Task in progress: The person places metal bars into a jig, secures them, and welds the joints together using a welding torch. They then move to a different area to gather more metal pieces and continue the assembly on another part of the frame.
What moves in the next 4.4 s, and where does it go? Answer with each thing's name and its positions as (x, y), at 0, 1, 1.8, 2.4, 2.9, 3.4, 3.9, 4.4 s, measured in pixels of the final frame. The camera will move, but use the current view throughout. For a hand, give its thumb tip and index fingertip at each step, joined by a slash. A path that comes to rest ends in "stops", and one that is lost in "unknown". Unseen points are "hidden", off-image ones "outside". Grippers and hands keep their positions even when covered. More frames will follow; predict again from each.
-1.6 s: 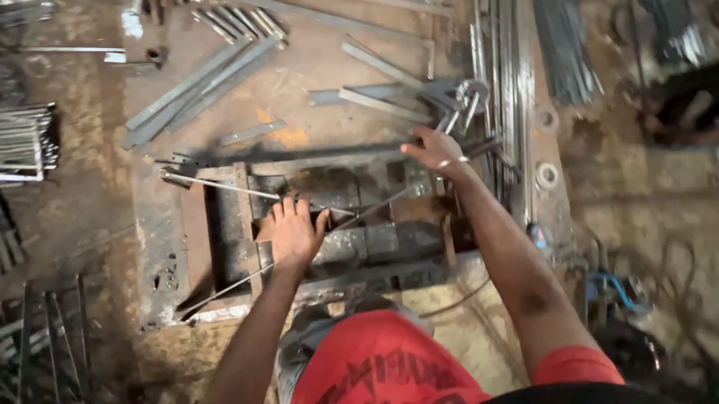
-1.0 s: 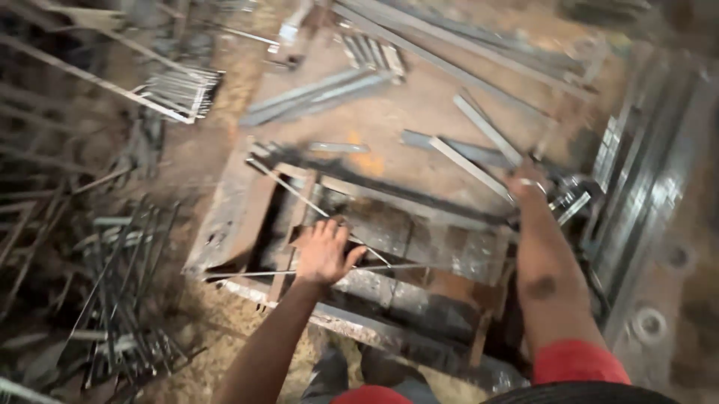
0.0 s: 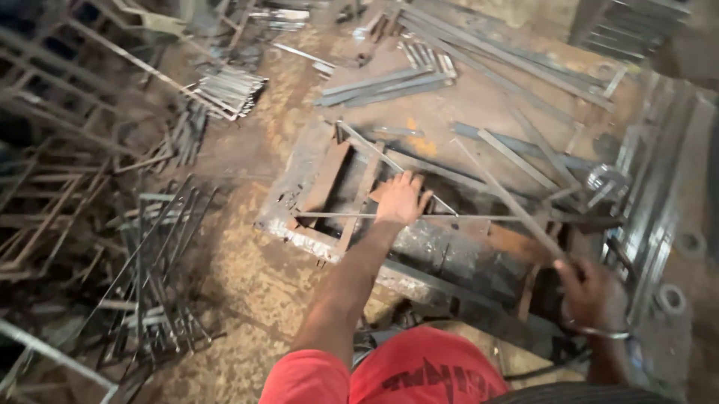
short flat steel bar: (511, 203) (487, 283) (540, 276) (532, 276) (530, 272) stops
left hand: (430, 193)/(420, 178) (473, 281)/(479, 285) (517, 254)/(521, 265) (512, 254)/(517, 265) (478, 232)/(477, 240) (478, 227)/(480, 240) (482, 229)/(480, 240) (483, 231)/(479, 243)
right hand: (557, 272)/(561, 261) (533, 328)/(536, 320) (622, 333)/(622, 323) (602, 333)/(604, 326) (603, 331)/(605, 324) (603, 331)/(604, 324) (598, 331)/(601, 324) (605, 330)/(597, 324)

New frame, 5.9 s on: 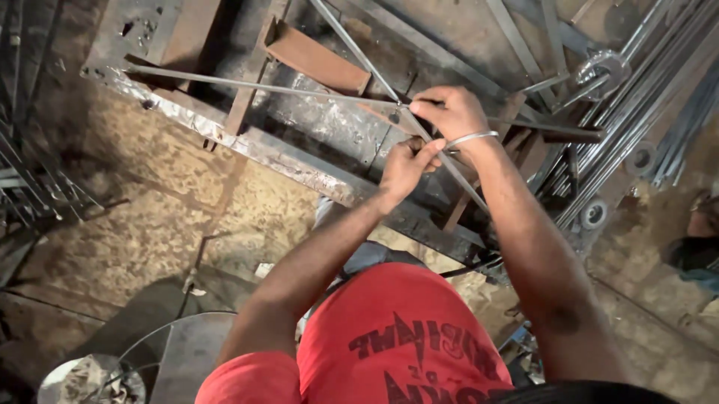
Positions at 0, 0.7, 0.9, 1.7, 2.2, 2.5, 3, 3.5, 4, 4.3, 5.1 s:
short flat steel bar: (447, 163) (448, 162) (450, 167) hidden hidden hidden hidden hidden hidden hidden (459, 181)
left hand: (440, 143)/(437, 156) (442, 143)/(435, 153) (444, 144)/(435, 155) (436, 153)/(436, 139) (441, 152)/(438, 132) (444, 154)/(439, 131) (442, 155)/(437, 133) (444, 156)/(438, 138) (444, 153)/(437, 131) (442, 155)/(438, 140) (443, 143)/(436, 162)
right hand: (416, 109)/(420, 99) (409, 110)/(416, 108) (408, 112)/(412, 106) (391, 156)/(412, 107) (385, 155)/(407, 105) (386, 153)/(409, 107) (384, 154)/(408, 102) (385, 155)/(409, 105) (384, 150)/(410, 98) (389, 160)/(410, 111) (413, 107)/(424, 106)

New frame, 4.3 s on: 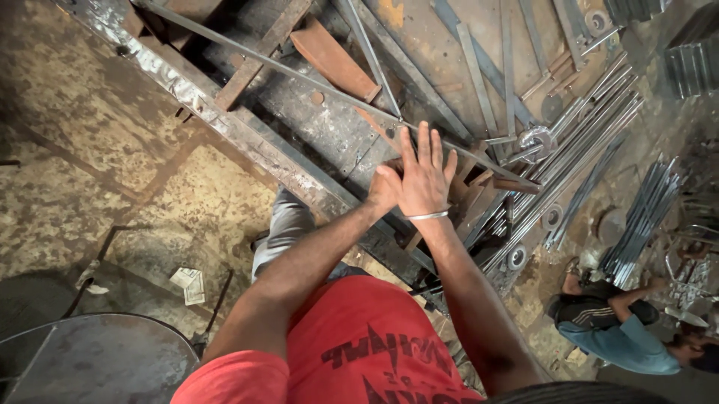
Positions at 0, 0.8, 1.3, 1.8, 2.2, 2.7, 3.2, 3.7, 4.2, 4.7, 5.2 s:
short flat steel bar: hidden (435, 202) (436, 203) (436, 204) (434, 197) (433, 197) (427, 192) (417, 195) stops
left hand: (419, 179)/(415, 165) (429, 165)/(417, 182) (428, 166)/(417, 182) (431, 166)/(417, 181) (430, 163)/(423, 175) (433, 164)/(422, 178) (429, 165)/(421, 176) (423, 166)/(415, 177) (423, 165)/(417, 179) (424, 165)/(419, 185) (422, 164)/(416, 180)
right hand: (379, 170)/(407, 130) (407, 128)/(415, 130) (405, 124)/(413, 130) (409, 124)/(417, 130) (413, 123)/(422, 129) (419, 126)/(423, 128) (423, 122)/(428, 125) (424, 121)/(429, 121) (428, 119)/(431, 118) (426, 120)/(429, 121) (421, 125)/(432, 133)

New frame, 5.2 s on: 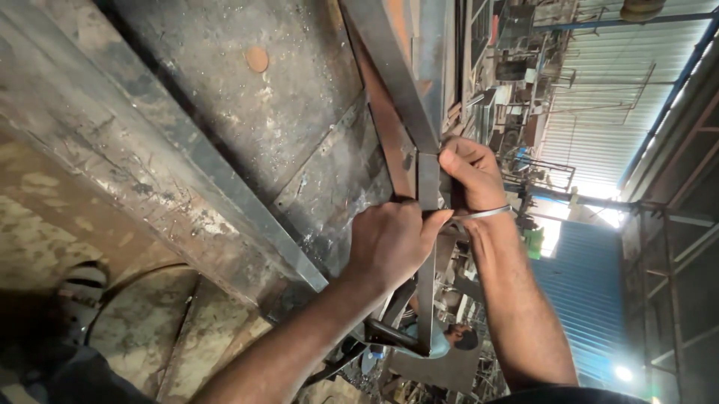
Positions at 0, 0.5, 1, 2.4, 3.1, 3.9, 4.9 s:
short flat steel bar: (427, 258) (433, 256) (419, 245) (402, 271) (425, 288) (416, 278) (415, 283)
welding torch with black cable: hidden hidden hidden (420, 293) (414, 297) (479, 357) (497, 292)
left hand: (451, 212)/(419, 229) (455, 214)/(426, 223) (436, 214)/(404, 232) (410, 207)/(391, 225) (431, 220)/(410, 240) (419, 216)/(400, 242) (405, 220)/(395, 232)
right hand: (445, 154)/(449, 168) (431, 158)/(429, 160) (488, 161)/(468, 164) (392, 333)/(373, 333) (397, 308)/(404, 303) (477, 395)/(448, 400) (510, 337)/(459, 332)

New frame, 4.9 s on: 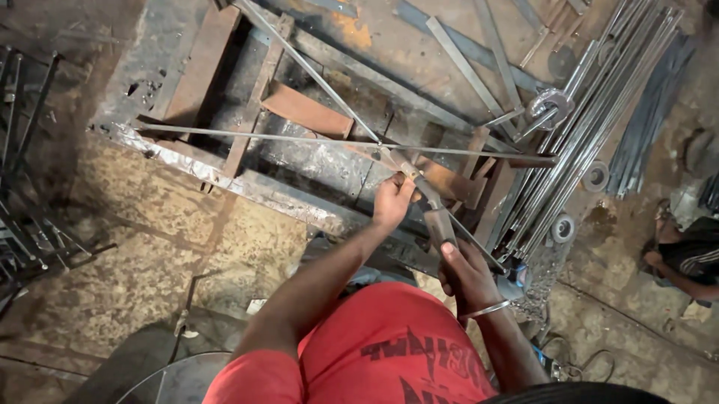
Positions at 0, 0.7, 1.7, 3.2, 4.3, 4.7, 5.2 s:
welding torch with black cable: (436, 215) (431, 210) (431, 209) (526, 276) (349, 214) stops
left hand: (412, 178)/(416, 187) (416, 178)/(419, 187) (416, 178)/(416, 188) (399, 205)/(379, 204) (324, 223)/(311, 219) (324, 218)/(309, 215) (323, 220)/(310, 222)
right hand: (449, 243)/(435, 245) (445, 236)/(434, 245) (447, 238)/(436, 241) (492, 313)/(474, 303) (337, 227)/(327, 224) (335, 224)/(325, 221) (334, 221)/(327, 217)

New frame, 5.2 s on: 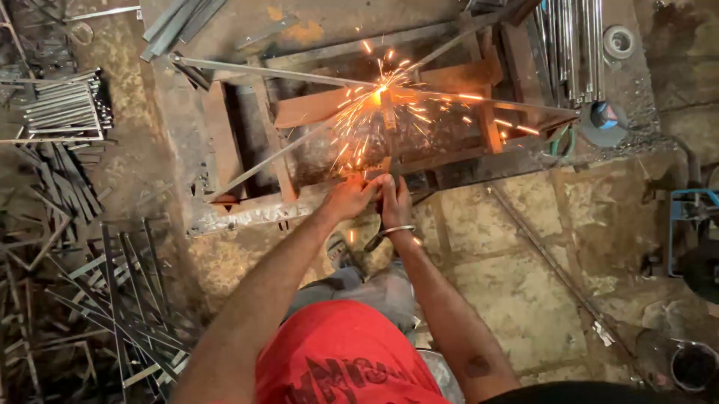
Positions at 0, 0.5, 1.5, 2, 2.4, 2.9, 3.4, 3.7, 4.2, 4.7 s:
welding torch with black cable: (394, 160) (397, 164) (393, 164) (396, 162) (459, 192) (674, 153) outside outside (417, 8) (415, 19)
left hand: (378, 183)/(372, 196) (384, 186)/(371, 192) (380, 181)/(371, 195) (381, 180)/(366, 193) (381, 189)/(359, 191) (386, 178)/(366, 184) (355, 148)/(350, 153) (339, 142)/(329, 148) (345, 157)/(338, 162) (345, 163)/(341, 168)
right hand: (387, 177)/(381, 180) (396, 181)/(385, 187) (390, 175)/(382, 182) (393, 176)/(385, 180) (452, 212)/(446, 206) (684, 182)/(628, 183) unknown

